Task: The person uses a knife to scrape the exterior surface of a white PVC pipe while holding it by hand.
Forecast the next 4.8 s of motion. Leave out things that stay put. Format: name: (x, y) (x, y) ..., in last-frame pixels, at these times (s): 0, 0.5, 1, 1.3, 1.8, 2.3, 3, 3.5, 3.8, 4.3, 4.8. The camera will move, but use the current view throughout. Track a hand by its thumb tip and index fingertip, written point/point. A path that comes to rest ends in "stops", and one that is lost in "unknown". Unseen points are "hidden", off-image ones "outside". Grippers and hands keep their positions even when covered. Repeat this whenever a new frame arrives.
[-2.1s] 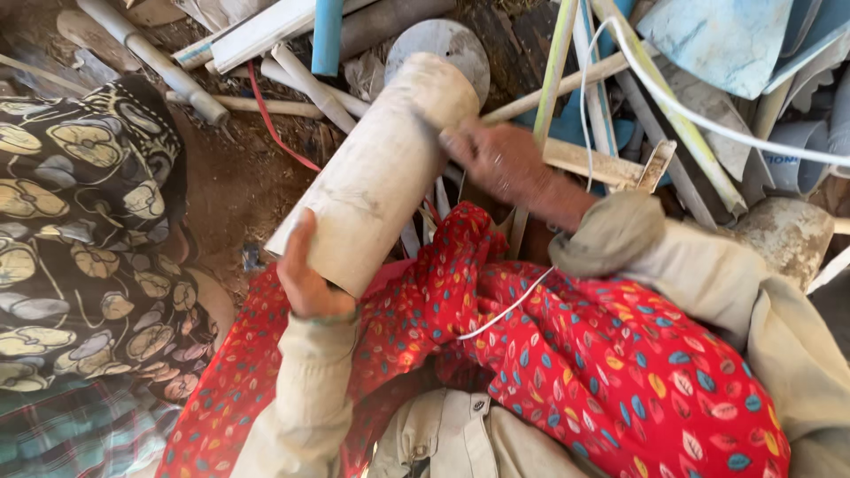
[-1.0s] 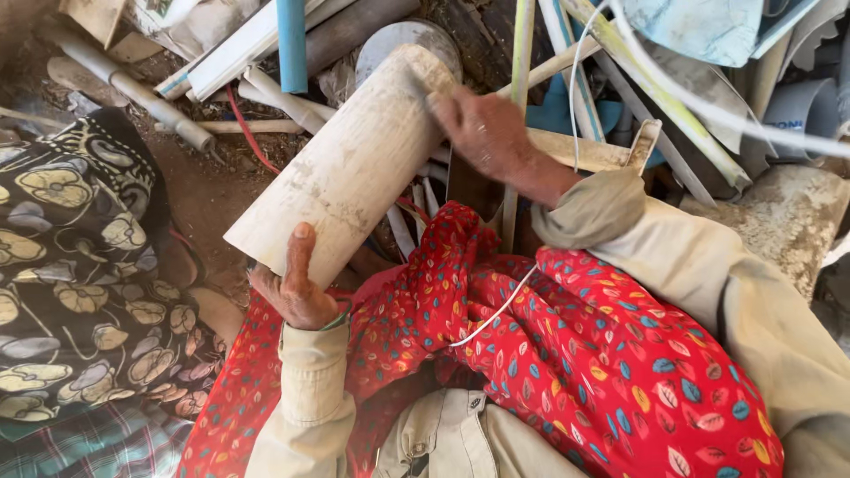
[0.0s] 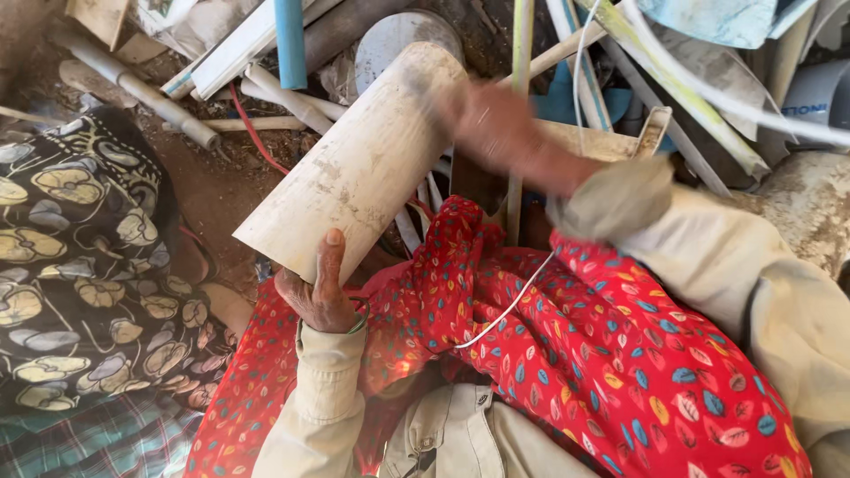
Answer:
wide white PVC pipe: (356, 162) (366, 160) (371, 166) (366, 162) (356, 160) (362, 160) (365, 169) (359, 164) (358, 168) (359, 169) (367, 178)
small knife with wooden handle: (436, 97) (415, 137) (451, 110) (453, 98) (415, 163) (430, 107) (403, 169) (436, 84) (429, 106) (475, 104) (449, 128)
left hand: (334, 240)/(328, 226) (344, 236)/(336, 223) (365, 243)/(352, 227) (338, 254)/(333, 228) (316, 266)/(310, 240) (321, 264)/(302, 240) (333, 277)/(318, 244) (325, 272)/(304, 250) (324, 271)/(311, 251) (322, 280)/(312, 258) (335, 271)/(336, 259)
right hand: (425, 114)/(455, 125) (427, 134)/(453, 145) (437, 118)/(459, 135) (439, 120)/(462, 130) (431, 149)/(450, 154) (427, 145)/(451, 141) (441, 145)/(443, 136) (432, 147)/(463, 139) (418, 130)/(448, 132) (481, 102)/(492, 112) (450, 126)/(471, 138)

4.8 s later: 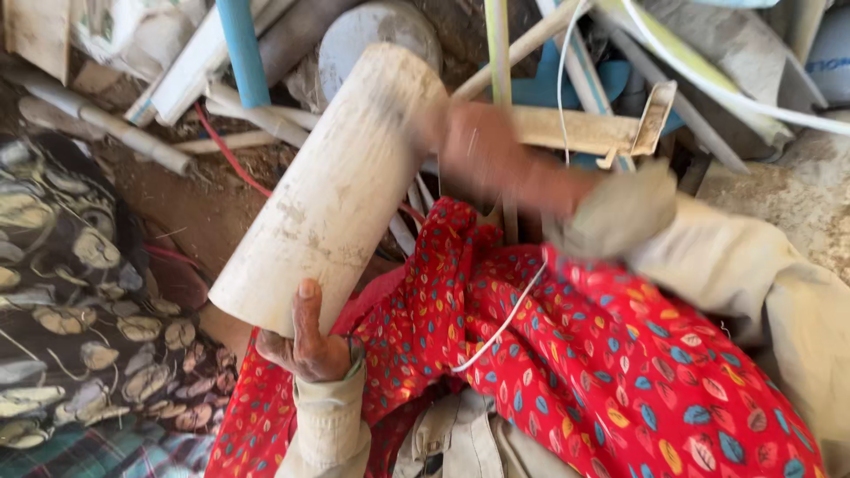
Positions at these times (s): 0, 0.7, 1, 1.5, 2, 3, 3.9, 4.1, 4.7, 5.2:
wide white PVC pipe: (332, 190) (338, 183) (340, 189) (342, 195) (342, 196) (341, 189) (350, 205) (352, 202) (334, 183) (329, 186)
small knife with wooden handle: (414, 126) (375, 210) (379, 211) (433, 92) (363, 191) (374, 211) (446, 88) (408, 157) (369, 214) (414, 61)
left hand: (309, 291)/(307, 280) (313, 288)/(309, 273) (319, 281)/(313, 271) (337, 286)/(327, 275) (351, 287)/(336, 271) (342, 282)/(333, 271) (354, 296)/(341, 278) (364, 295)/(349, 280) (304, 298)/(294, 272) (307, 292)/(303, 278)
right hand: (414, 125)/(442, 134) (417, 202)/(413, 193) (405, 186)/(411, 176) (427, 145)/(451, 147) (392, 171)/(435, 178) (419, 158)/(443, 158) (426, 110)/(456, 122) (412, 154)/(453, 165) (397, 180)/(407, 158) (402, 105)/(444, 116)

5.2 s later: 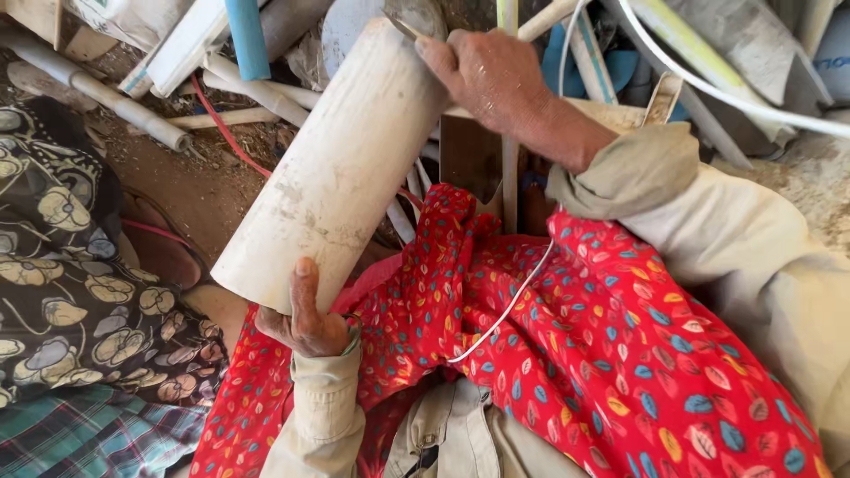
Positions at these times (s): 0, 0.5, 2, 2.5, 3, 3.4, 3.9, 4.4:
small knife with wooden handle: (425, 44) (480, 70) (389, 149) (403, 132) (421, 96) (418, 102) (465, 105) (400, 148)
left hand: (306, 275)/(303, 259) (309, 283)/(307, 267) (241, 257)/(259, 231) (239, 240)/(254, 211) (241, 239)/(258, 220) (245, 249)/(256, 231) (231, 258)/(234, 249) (237, 252)/(247, 236)
right hand: (411, 89)/(452, 103) (480, 78)/(489, 80) (410, 152)/(413, 155) (410, 136)/(419, 134) (424, 105)/(450, 107) (427, 109)/(453, 113) (475, 84)/(482, 143) (424, 165)/(419, 155)

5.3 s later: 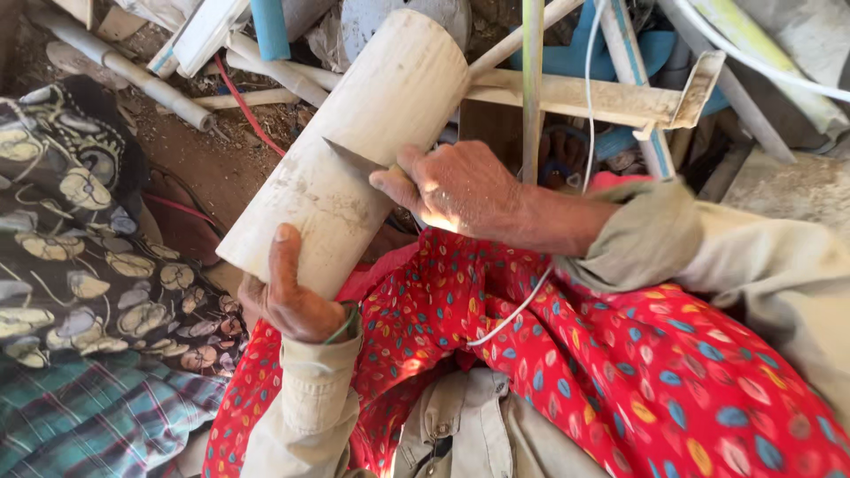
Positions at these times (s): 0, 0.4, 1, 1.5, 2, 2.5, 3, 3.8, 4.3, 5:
wide white PVC pipe: (347, 155) (364, 202) (348, 157) (340, 162) (352, 150) (326, 147) (325, 153) (327, 142) (320, 151) (338, 148)
small knife with wooden handle: (377, 173) (441, 197) (371, 205) (415, 45) (364, 201) (404, 38) (357, 173) (397, 108) (425, 58) (377, 141)
left hand: (292, 240)/(288, 224) (305, 248)/(305, 231) (244, 221)/(265, 207) (245, 231)/(273, 212) (241, 216)/(272, 196) (252, 225)/(273, 198) (263, 216)/(269, 179) (284, 224)/(275, 191) (258, 223)/(263, 186) (252, 216)/(272, 183)
right hand: (422, 171)/(425, 164) (438, 164)/(440, 152) (405, 182)/(422, 169) (421, 101)/(440, 103) (416, 121)/(435, 115) (427, 102)/(446, 102) (400, 150)/(410, 135) (389, 149)/(421, 149) (428, 94)/(432, 82) (398, 106)/(422, 117)

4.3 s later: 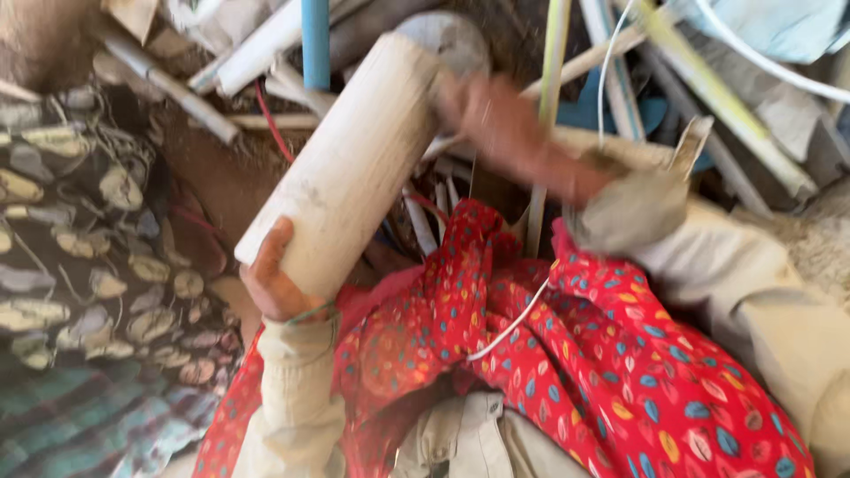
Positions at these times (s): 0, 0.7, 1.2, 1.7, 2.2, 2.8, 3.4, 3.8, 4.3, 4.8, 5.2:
wide white PVC pipe: (343, 166) (358, 165) (357, 158) (353, 163) (361, 154) (358, 155) (347, 171) (348, 156) (353, 153) (356, 157) (377, 164)
small knife with wooden handle: (441, 90) (393, 161) (410, 142) (398, 144) (393, 172) (390, 174) (433, 124) (389, 174) (389, 146) (439, 103) (398, 187)
left hand: (282, 227)/(288, 195) (275, 221)/(294, 193) (281, 228)/(300, 203) (282, 228)/(298, 201) (273, 222)/(302, 196) (361, 262)/(356, 241) (291, 243)/(282, 212) (275, 234)/(296, 208) (320, 250)/(290, 231) (317, 252)/(311, 227) (297, 242)/(312, 217)
right hand: (442, 122)/(446, 112) (414, 131)/(435, 143) (429, 130)/(448, 126) (431, 158)/(435, 151) (439, 212)/(447, 208) (408, 174)/(432, 166) (427, 171)/(434, 158) (422, 114)/(439, 124) (399, 157)/(427, 153) (433, 155)/(443, 152) (427, 188)/(440, 177)

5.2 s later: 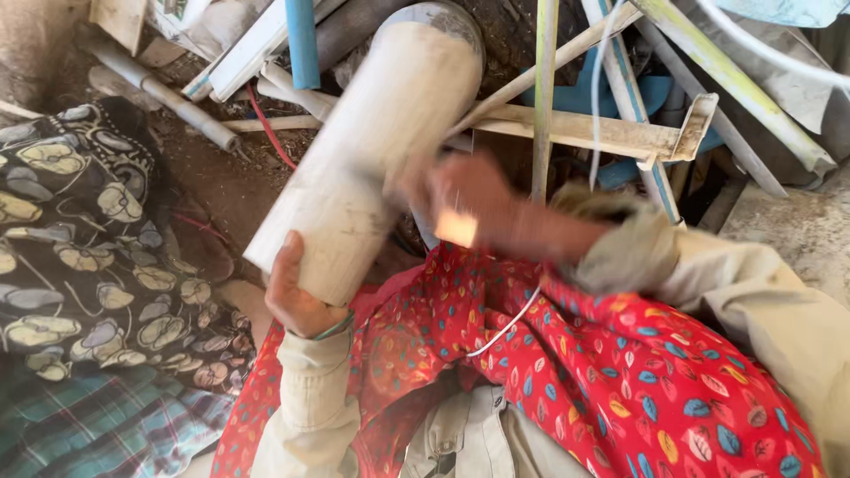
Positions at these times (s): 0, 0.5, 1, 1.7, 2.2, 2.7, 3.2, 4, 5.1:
wide white PVC pipe: (365, 162) (371, 154) (363, 159) (378, 143) (376, 141) (381, 140) (370, 148) (348, 164) (357, 159)
small knife with wooden handle: (389, 183) (425, 145) (419, 141) (481, 77) (420, 155) (490, 52) (394, 166) (432, 173) (439, 154)
left hand: (289, 244)/(304, 219) (277, 209)/(302, 185) (275, 203)/(300, 173) (285, 213)/(306, 182) (290, 212)/(312, 182) (297, 212)/(311, 193) (295, 208)/(293, 200) (248, 214)/(259, 194) (260, 200)/(272, 195)
right hand: (418, 183)/(431, 171) (433, 165)/(452, 163) (444, 154)/(445, 146) (490, 80)/(484, 114) (455, 141)/(460, 140) (475, 100)/(480, 105) (431, 168)/(428, 159) (425, 192)/(450, 165) (447, 154)/(468, 127)

